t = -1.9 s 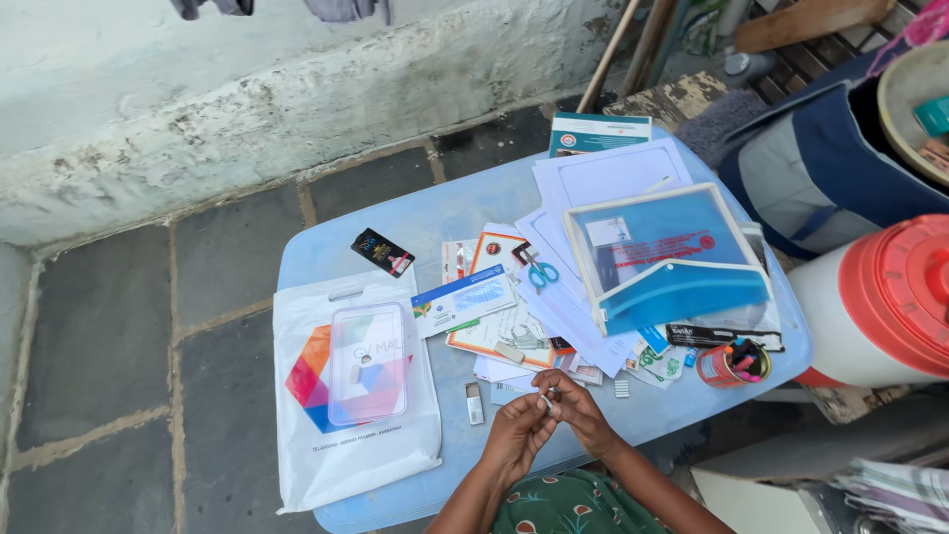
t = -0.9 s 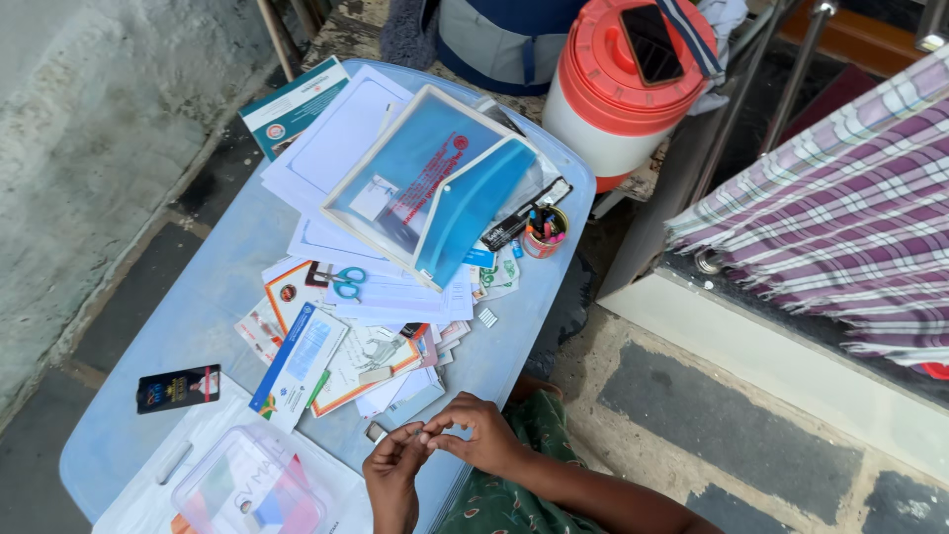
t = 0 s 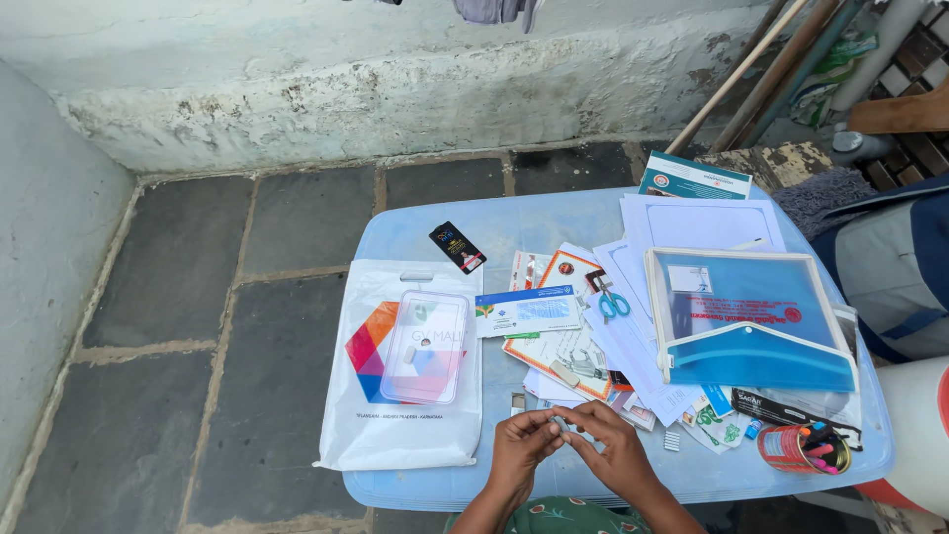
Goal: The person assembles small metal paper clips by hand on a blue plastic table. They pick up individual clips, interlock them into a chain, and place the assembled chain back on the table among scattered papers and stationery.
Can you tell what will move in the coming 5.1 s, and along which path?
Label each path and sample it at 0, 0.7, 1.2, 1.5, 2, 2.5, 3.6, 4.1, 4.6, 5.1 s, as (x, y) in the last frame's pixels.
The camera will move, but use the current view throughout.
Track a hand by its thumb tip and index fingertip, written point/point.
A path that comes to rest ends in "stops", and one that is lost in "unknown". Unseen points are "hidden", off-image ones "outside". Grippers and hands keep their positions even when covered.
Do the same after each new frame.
small silver metal clip strip: (560, 424) (556, 439) (556, 442) (568, 447) (634, 434) (717, 444) (697, 433) stops
left hand: (556, 424)/(560, 414) (550, 433)/(555, 427) (553, 439)/(543, 407) (568, 445)/(548, 410) (599, 454)/(582, 422) (649, 450)/(635, 424) (692, 465)/(674, 432) (697, 467)/(675, 430) (691, 466)/(674, 423) (663, 466)/(641, 433)
right hand: (566, 438)/(557, 408) (560, 453)/(547, 425) (563, 460)/(548, 425) (568, 464)/(560, 440) (635, 443)/(630, 432) (719, 450)/(719, 440) (701, 440)/(697, 405) (700, 439)/(695, 404) (698, 440)/(694, 406) (714, 453)/(713, 419)

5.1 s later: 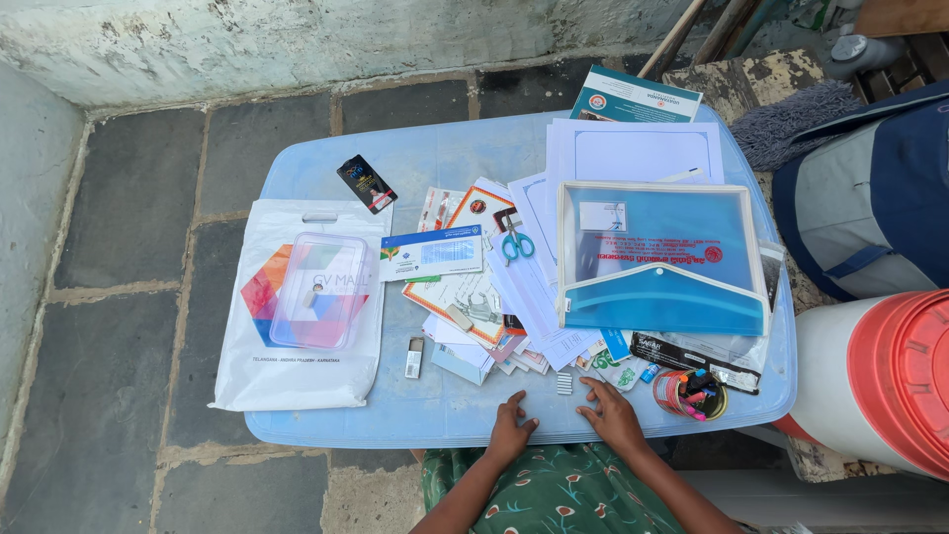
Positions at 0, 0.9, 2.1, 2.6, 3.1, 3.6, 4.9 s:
small silver metal clip strip: hidden hidden (441, 356) (391, 354) (386, 352) (436, 367) (427, 380)
left hand: (535, 423)/(521, 391) (421, 408)/(417, 396) (436, 352)/(445, 350) (388, 355)/(399, 351) (379, 351)/(390, 348) (424, 360)/(431, 356) (422, 377)/(431, 368)
right hand: (579, 412)/(582, 379) (512, 298)/(511, 282) (443, 359)/(446, 355) (481, 257)/(484, 248) (473, 252)/(480, 250) (450, 359)/(444, 365) (428, 390)/(428, 371)

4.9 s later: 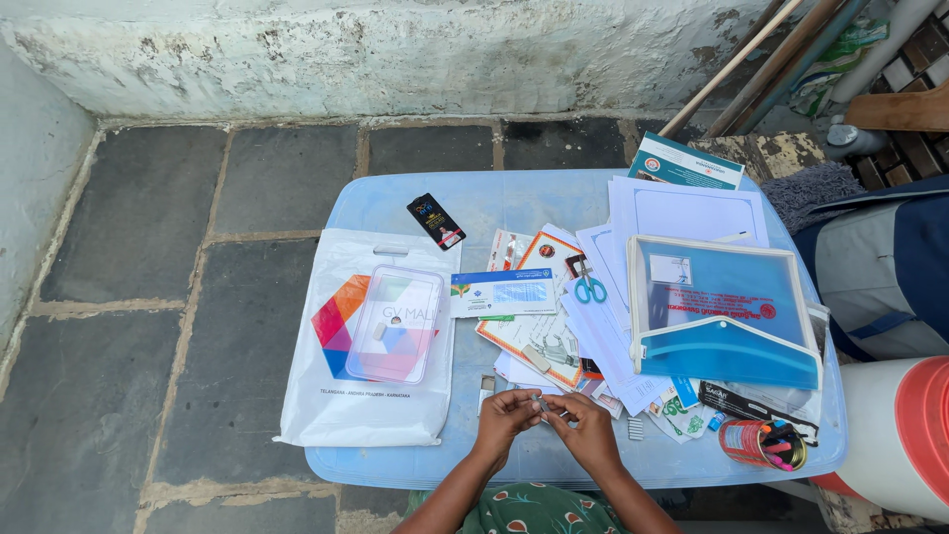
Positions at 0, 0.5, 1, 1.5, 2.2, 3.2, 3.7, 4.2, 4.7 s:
small silver metal clip strip: (541, 406) (542, 410) (543, 412) (547, 408) (546, 414) (550, 426) (592, 440) (657, 434) (656, 427)
left hand: (536, 403)/(540, 394) (540, 412)/(542, 400) (540, 413)/(544, 402) (543, 412)/(546, 399) (542, 410)/(549, 400) (550, 427)/(536, 386) (587, 447)/(575, 401) (611, 446)/(599, 410) (619, 467)/(610, 436)
right hand: (546, 416)/(544, 397) (547, 421)/(550, 409) (546, 423)/(547, 406) (553, 421)/(551, 412) (549, 422)/(545, 395) (553, 439)/(548, 401) (602, 449)/(600, 439) (665, 441)/(665, 433) (659, 432)/(665, 428)

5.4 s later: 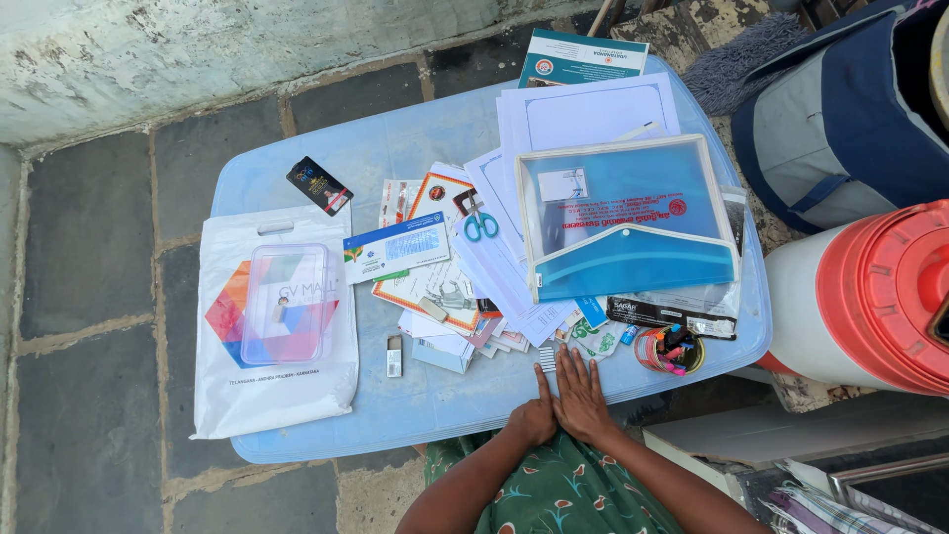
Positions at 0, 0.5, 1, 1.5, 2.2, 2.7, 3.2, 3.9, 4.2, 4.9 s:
left hand: (556, 411)/(531, 365) (552, 416)/(530, 361) (543, 413)/(520, 354) (546, 404)/(528, 347) (512, 413)/(490, 359) (402, 383)/(384, 356) (359, 372)/(353, 346) (456, 307)/(455, 284) (457, 303)/(453, 292) (361, 348)/(360, 335)
right hand: (552, 396)/(559, 353) (554, 394)/(559, 352) (548, 392)/(561, 350) (544, 392)/(557, 348) (557, 383)/(562, 349) (460, 308)/(463, 266) (455, 287)/(457, 252) (471, 284)/(460, 273) (468, 294)/(458, 279) (446, 260)/(432, 248)

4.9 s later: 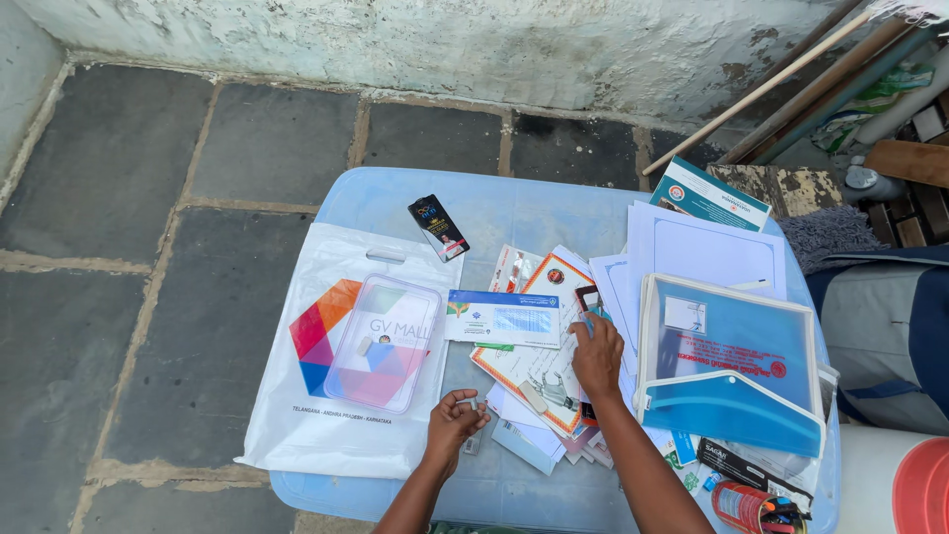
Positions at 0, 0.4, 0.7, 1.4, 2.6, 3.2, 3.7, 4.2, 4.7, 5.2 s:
small silver metal clip strip: (474, 406) (465, 404) (466, 404) (506, 442) (533, 461) (542, 459) (543, 458) (543, 455) (558, 464) (569, 467)
left hand: (479, 411)/(475, 394) (455, 403)/(465, 391) (458, 403)/(466, 391) (501, 442)/(512, 430) (525, 464)/(538, 452) (537, 464)/(547, 450) (538, 461)/(547, 448) (540, 461)/(547, 446) (546, 466)/(556, 454) (559, 464)/(570, 456)
right hand: (583, 345)/(574, 329) (570, 345)/(580, 326) (573, 340)/(578, 336) (571, 450)/(555, 437) (568, 472)/(553, 452) (587, 475)/(572, 456) (570, 475)/(564, 453) (566, 472)/(565, 455) (566, 476)/(571, 471) (571, 482)/(581, 476)

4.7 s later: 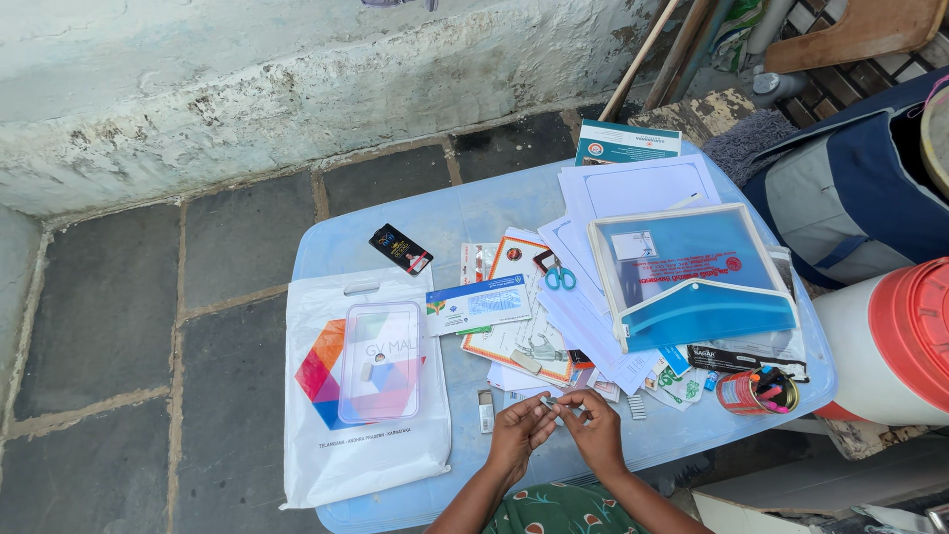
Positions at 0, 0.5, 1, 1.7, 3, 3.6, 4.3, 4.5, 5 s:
small silver metal clip strip: (547, 403) (556, 401) (550, 407) (556, 419) (611, 423) (649, 407) (641, 415) (639, 416) hidden
left hand: (538, 409)/(546, 397) (548, 403)/(558, 394) (544, 407)/(551, 406) (550, 419)/(558, 414) (603, 430)/(596, 417) (601, 442)/(592, 429) (601, 467)/(592, 451) (593, 470)/(584, 454) (564, 472)/(548, 453)
right hand: (555, 409)/(559, 404) (559, 411)/(565, 403) (551, 419)/(556, 403) (559, 434)/(557, 406) (627, 431)/(621, 413) (658, 410)/(654, 401) (644, 420)/(648, 403) (640, 423)/(640, 386) (638, 420)/(637, 386)

